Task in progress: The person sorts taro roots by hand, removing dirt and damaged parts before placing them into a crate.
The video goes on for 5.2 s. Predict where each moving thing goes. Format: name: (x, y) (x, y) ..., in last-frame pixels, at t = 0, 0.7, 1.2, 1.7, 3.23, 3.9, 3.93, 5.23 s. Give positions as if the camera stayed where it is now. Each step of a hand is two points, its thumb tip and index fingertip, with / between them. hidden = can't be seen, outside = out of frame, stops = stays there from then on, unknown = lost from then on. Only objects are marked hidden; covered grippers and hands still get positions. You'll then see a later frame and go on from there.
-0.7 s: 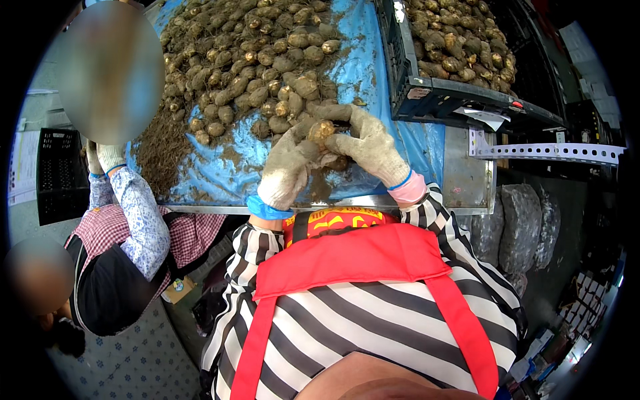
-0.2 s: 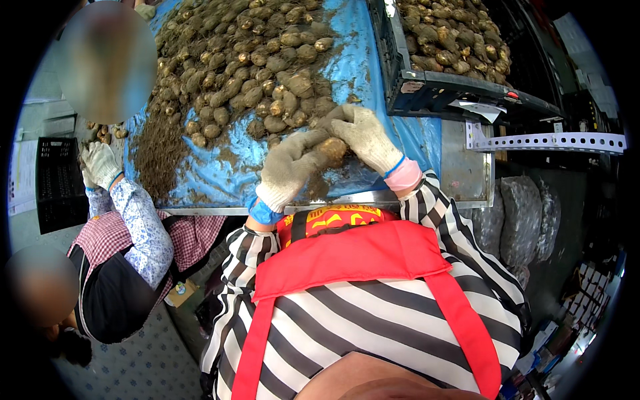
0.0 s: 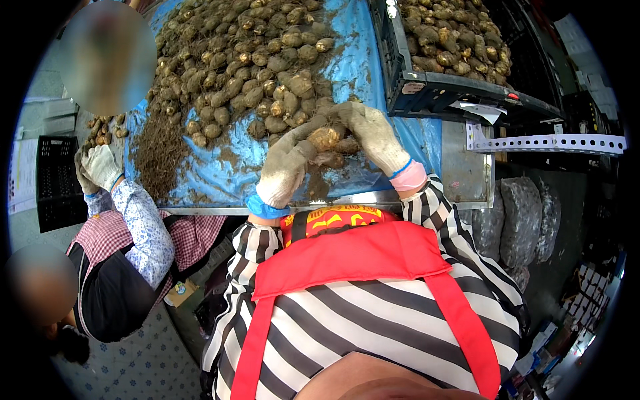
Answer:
brown taro root with a pale cut end: (324, 139) (311, 130) (323, 139) (318, 138) hidden hidden hidden hidden
left hand: (318, 142)/(321, 125) (301, 130)/(319, 118) (305, 143)/(332, 131) (314, 146)/(330, 128) (255, 119)/(272, 114) (255, 131)/(269, 121) (263, 134)/(278, 126) (318, 146)/(311, 128)
right hand: (336, 123)/(326, 115) (335, 112)/(327, 106) (329, 116)/(322, 112) (324, 127)/(315, 121) (356, 126)/(352, 128) (352, 151)/(352, 132) (353, 151)/(352, 133) (323, 136)/(321, 127)

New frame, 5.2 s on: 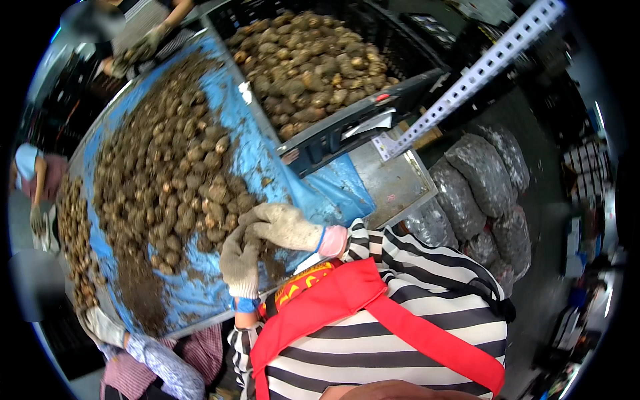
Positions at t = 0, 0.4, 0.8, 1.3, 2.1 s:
small brown taro root with a pale tip: hidden (253, 226) (260, 227) (249, 222) (239, 218)
left hand: (253, 239)/(242, 226) (253, 228)/(248, 218) (258, 240)/(249, 218) (245, 230)/(235, 216) (238, 227)/(228, 207)
right hand: (252, 230)/(249, 222) (264, 216)/(255, 216) (267, 235)/(263, 229) (260, 214)/(258, 215) (245, 207)/(241, 203)

